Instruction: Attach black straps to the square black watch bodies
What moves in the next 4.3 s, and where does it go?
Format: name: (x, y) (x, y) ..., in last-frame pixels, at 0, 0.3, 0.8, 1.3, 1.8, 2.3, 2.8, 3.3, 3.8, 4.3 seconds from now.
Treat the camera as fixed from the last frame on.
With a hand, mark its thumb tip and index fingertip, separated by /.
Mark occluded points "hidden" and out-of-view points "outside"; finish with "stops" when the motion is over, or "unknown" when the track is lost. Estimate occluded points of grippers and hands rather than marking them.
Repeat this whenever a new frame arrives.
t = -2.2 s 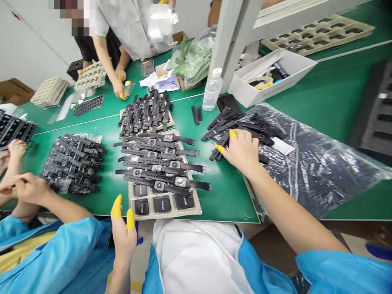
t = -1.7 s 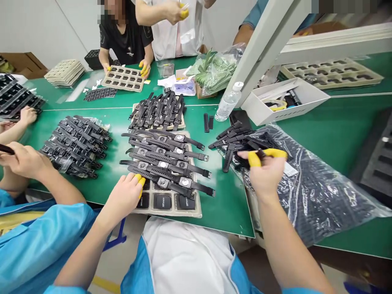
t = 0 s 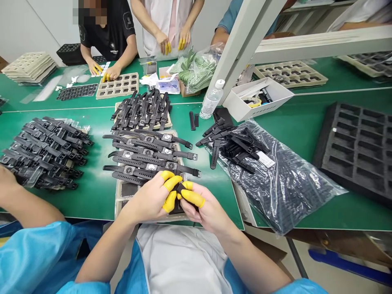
square black watch body: (176, 189) (171, 193) (161, 175) (171, 188) (175, 188) (175, 193) (133, 192) (129, 188) stops
square black watch body: (177, 205) (177, 205) (177, 205) (177, 205) (177, 205) (177, 205) (177, 205) (177, 205) (176, 203) (170, 199)
pair of black watch straps: (189, 198) (194, 213) (184, 195) (176, 194) (180, 191) (180, 195) (143, 193) stops
pair of black watch straps: hidden hidden hidden hidden hidden hidden hidden hidden (229, 143) (213, 218)
left hand: (174, 195)/(186, 180) (176, 196)/(178, 187) (159, 175)/(163, 164) (165, 190)/(184, 179) (170, 193)/(186, 177) (171, 203)/(187, 183) (112, 190)/(120, 188) (120, 186)/(116, 176) (173, 210)/(173, 212) (171, 203)/(176, 198)
right hand: (181, 190)/(182, 198) (184, 194)/(178, 198) (179, 200)/(181, 200) (176, 193)/(176, 201) (180, 189)/(182, 197) (181, 196)/(178, 200) (162, 199)/(162, 201) (190, 158)/(192, 155) (222, 145)/(222, 145) (211, 199)/(202, 205)

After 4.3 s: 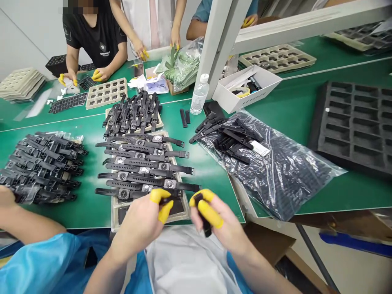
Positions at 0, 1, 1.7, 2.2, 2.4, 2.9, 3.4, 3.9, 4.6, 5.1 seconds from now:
square black watch body: (165, 200) (171, 204) (152, 214) (168, 211) (170, 215) (170, 217) (172, 218) (170, 222) (172, 209) (172, 209)
pair of black watch straps: (204, 216) (185, 216) (167, 216) (175, 224) (175, 230) (175, 231) (177, 225) (183, 223) (187, 214) (187, 214)
left hand: (165, 205)/(170, 199) (168, 215)/(177, 194) (152, 219)/(150, 210) (161, 217)/(175, 198) (161, 219)/(178, 201) (168, 226)/(179, 204) (167, 227)/(179, 208) (164, 225)/(177, 207) (149, 209)/(148, 207) (149, 217)/(148, 221)
right hand: (200, 197)/(194, 203) (175, 205)/(176, 216) (166, 221)/(171, 235) (165, 221)/(169, 225) (170, 219)/(172, 222) (172, 216)/(168, 218) (170, 219)/(170, 218) (173, 228)/(174, 225) (208, 182)/(206, 182) unknown

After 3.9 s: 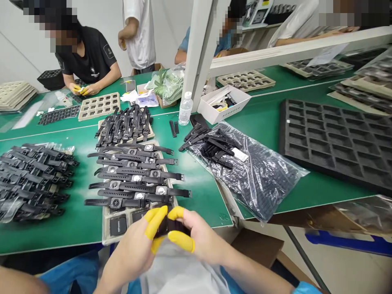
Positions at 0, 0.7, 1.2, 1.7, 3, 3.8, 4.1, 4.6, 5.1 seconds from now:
square black watch body: (163, 226) (164, 214) stops
square black watch body: (138, 216) (138, 216) (146, 221) (145, 190) (167, 194) (158, 193) (162, 190) (166, 197) (141, 210)
pair of black watch straps: (175, 227) (179, 218) stops
pair of black watch straps: hidden hidden hidden (198, 171) (178, 205) (167, 203) (171, 198) (171, 208) (153, 210)
left hand: (157, 230)/(168, 211) (142, 215)/(142, 214) (143, 226)/(141, 230) (147, 199)/(149, 182) (169, 202)/(174, 185) (155, 199)/(169, 180) (158, 196)/(169, 179) (164, 202)/(174, 184) (124, 223)/(133, 206)
right hand: (166, 231)/(166, 230) (197, 187)/(196, 187) unknown

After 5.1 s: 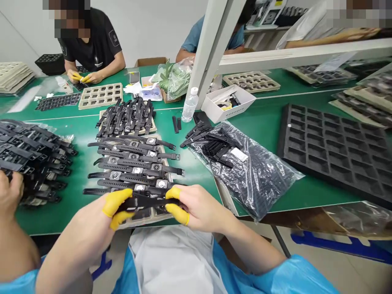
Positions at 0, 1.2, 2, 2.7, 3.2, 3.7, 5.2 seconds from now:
square black watch body: hidden (118, 216) (164, 182) (166, 182) (136, 170) (164, 179) (154, 189)
pair of black watch straps: (154, 202) (156, 213) stops
pair of black watch straps: hidden (229, 156) (179, 195) (182, 200) (149, 178) (170, 189) (171, 193)
left hand: (125, 212)/(134, 196) (100, 225)/(108, 224) (157, 184)/(174, 171) (163, 188)/(175, 174) (126, 160)/(122, 159) (155, 184)/(172, 168) (146, 192)/(157, 169)
right hand: (168, 207)/(168, 208) (226, 153)/(226, 150) (169, 184)/(168, 192) (170, 181)/(167, 188) (171, 186)/(173, 193) (164, 184)/(166, 190) (167, 203)/(164, 196)

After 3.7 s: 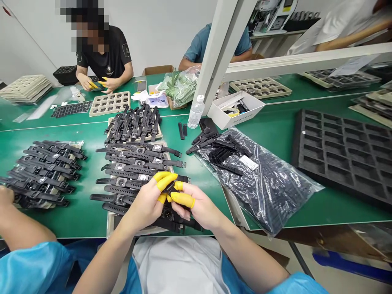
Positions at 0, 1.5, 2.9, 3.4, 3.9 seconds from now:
square black watch body: (170, 187) (160, 198) (120, 220) stops
pair of black watch straps: (176, 197) (176, 202) (133, 224) stops
left hand: (160, 192)/(178, 176) (151, 200)/(163, 178) unknown
right hand: (169, 193)/(171, 199) (172, 213)/(169, 205) (230, 172)/(235, 167) (233, 172)/(234, 166) (235, 171)/(236, 165)

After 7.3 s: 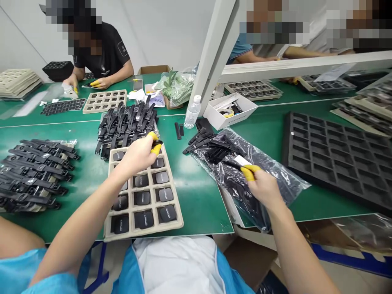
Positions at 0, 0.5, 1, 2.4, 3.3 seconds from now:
square black watch body: (157, 145) (174, 172) (177, 175) (181, 179) (181, 180)
pair of black watch straps: (239, 167) (181, 187) (186, 185) (188, 190) (183, 192)
left hand: (157, 148)/(156, 146) (169, 175)/(182, 166) (170, 177)/(185, 168) (175, 180)/(191, 170) (180, 184)/(194, 173)
right hand: (242, 170)/(240, 169) (178, 184)/(176, 189) (183, 176)/(181, 184) (184, 182)/(183, 190) (185, 179)/(186, 186)

